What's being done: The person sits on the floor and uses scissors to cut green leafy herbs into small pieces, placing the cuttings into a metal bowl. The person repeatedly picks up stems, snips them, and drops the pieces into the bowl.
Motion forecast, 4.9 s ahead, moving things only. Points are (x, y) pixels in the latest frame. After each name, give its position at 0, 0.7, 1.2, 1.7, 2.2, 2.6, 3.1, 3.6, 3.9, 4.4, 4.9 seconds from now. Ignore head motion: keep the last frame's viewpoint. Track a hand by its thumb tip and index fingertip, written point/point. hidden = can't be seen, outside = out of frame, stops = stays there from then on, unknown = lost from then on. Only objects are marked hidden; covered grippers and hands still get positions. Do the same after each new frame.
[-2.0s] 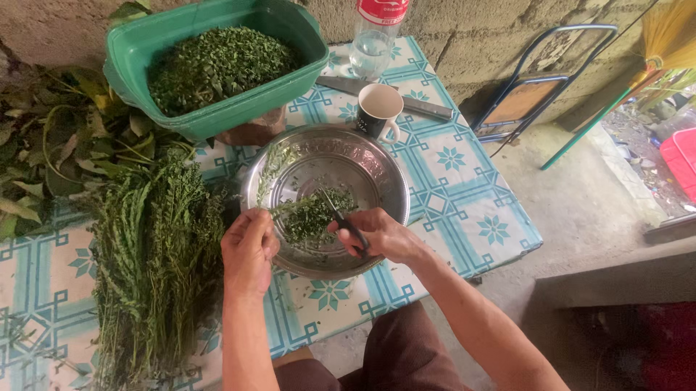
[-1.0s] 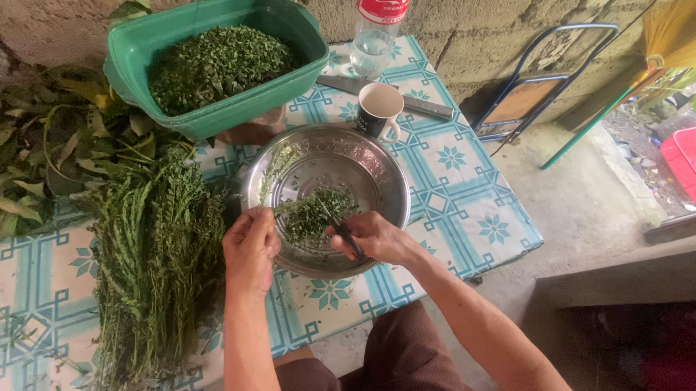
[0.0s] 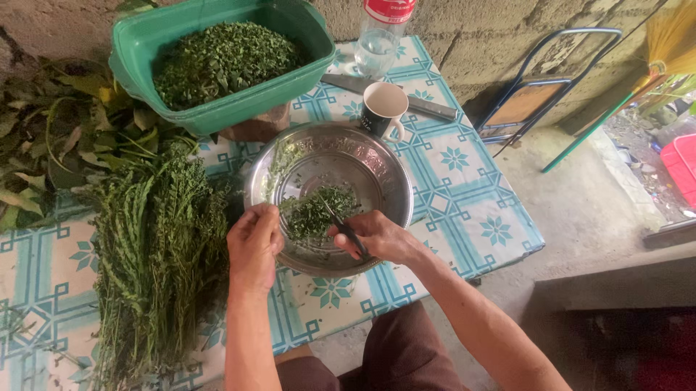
small sprig of green herbs: (274, 191) (276, 190) (286, 188) (287, 188) (287, 187) (296, 188) (294, 186) (294, 185) (298, 185) stops
left hand: (274, 209)/(276, 213) (275, 209)/(276, 211) (282, 211)/(283, 212) (282, 211)/(283, 214) (283, 210)/(285, 213) (290, 212)/(291, 214) stops
right hand: (335, 236)/(333, 236) (336, 236)/(331, 237) (334, 238)/(333, 235) (336, 239)/(333, 239) (336, 239)/(335, 241) (332, 242)/(333, 239) (331, 244)/(333, 240) (330, 244)/(332, 244) (328, 245)/(330, 240) stops

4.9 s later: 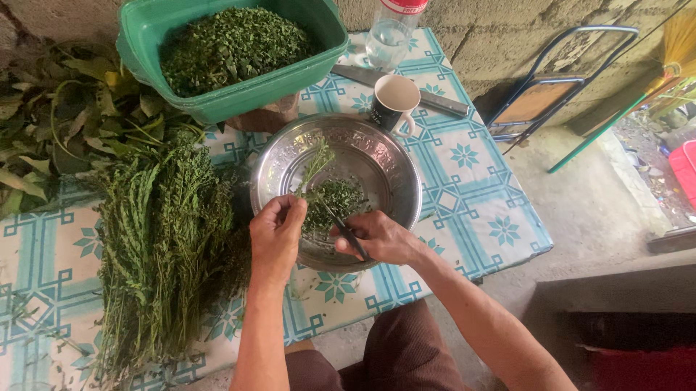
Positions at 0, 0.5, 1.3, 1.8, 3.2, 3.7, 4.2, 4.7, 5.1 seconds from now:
black-handled scissors: (340, 225) (341, 224) (338, 226) (339, 225) (347, 225) (347, 221) (348, 213) (351, 202) (351, 201)
small sprig of green herbs: (310, 174) (308, 171) (308, 170) (321, 169) (309, 163) (307, 175) (319, 182) (315, 197) (318, 190)
right hand: (334, 243)/(337, 237) (335, 242)/(337, 237) (334, 245)/(337, 239) (333, 245)/(335, 237) (339, 243)/(334, 228) (341, 247)/(335, 220) (359, 232)/(342, 211) (357, 225)/(340, 199) (354, 217)/(341, 202)

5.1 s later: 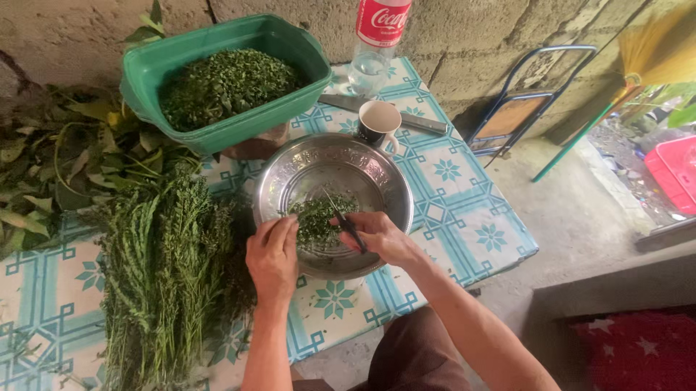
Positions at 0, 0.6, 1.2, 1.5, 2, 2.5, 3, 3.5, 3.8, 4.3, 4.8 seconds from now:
right hand: (345, 236)/(333, 222) (349, 235)/(339, 222) (341, 235)/(334, 223) (341, 234)/(334, 224) (335, 241)/(333, 230) (337, 240)/(334, 235) stops

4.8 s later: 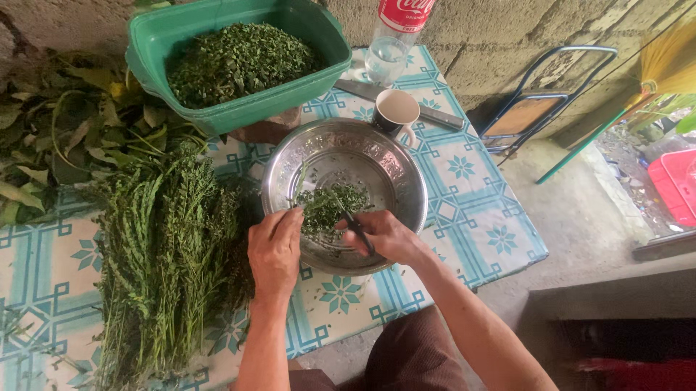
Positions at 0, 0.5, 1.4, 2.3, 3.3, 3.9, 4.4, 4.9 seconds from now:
black-handled scissors: (351, 223) (349, 230) (347, 233) stops
right hand: (342, 235)/(338, 228) (339, 242)/(339, 234) (340, 247)/(340, 238) (339, 250)/(339, 236) (340, 249)/(342, 243) (338, 250)/(338, 239) (335, 257)/(338, 244) (339, 253)/(340, 243)

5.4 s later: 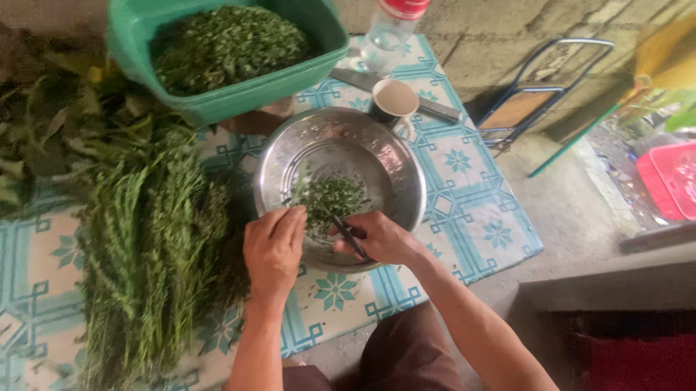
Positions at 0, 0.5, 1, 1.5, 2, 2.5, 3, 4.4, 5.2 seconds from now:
black-handled scissors: (343, 229) (339, 232) (338, 234) (339, 235) (337, 235) (347, 224) (353, 214) (341, 227) (352, 218)
small sprig of green herbs: (300, 193) (302, 191) (300, 190) (297, 193) (297, 191) (295, 193) (283, 200) (300, 202) (302, 202)
left hand: (302, 217)/(301, 209) (305, 215)/(302, 208) (304, 214)/(300, 208) (301, 214)/(297, 207) (303, 213)/(297, 207) (292, 210)/(287, 202) (279, 214)/(277, 192) (287, 213)/(286, 207) (285, 213)/(281, 206)
right hand: (333, 244)/(333, 234) (332, 251)/(333, 237) (331, 252)/(332, 239) (332, 254)/(333, 242) (331, 254)/(332, 243) (341, 237)/(338, 234) (348, 230)/(340, 224) (339, 247)/(334, 238) (347, 234)/(340, 229)

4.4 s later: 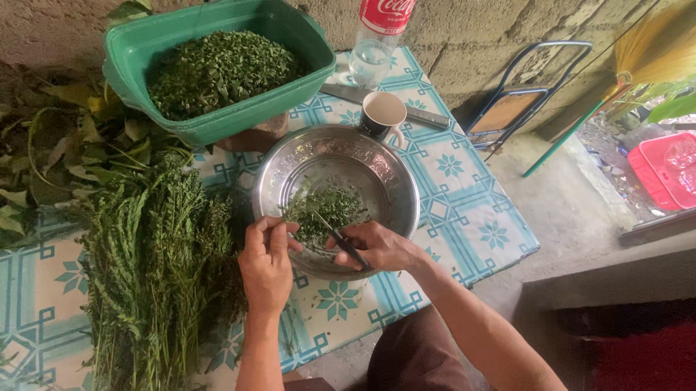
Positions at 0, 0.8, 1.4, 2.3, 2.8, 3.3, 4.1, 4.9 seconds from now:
black-handled scissors: (337, 237) (347, 228) (347, 226) (344, 230) (343, 230) (342, 232) (340, 236) (336, 238)
right hand: (336, 257)/(332, 248) (343, 243)/(336, 239) (341, 241)/(335, 236) (336, 245)/(334, 240) (337, 245)/(334, 242) (334, 246)/(333, 240) (333, 251)/(334, 243) (330, 255)/(330, 243)

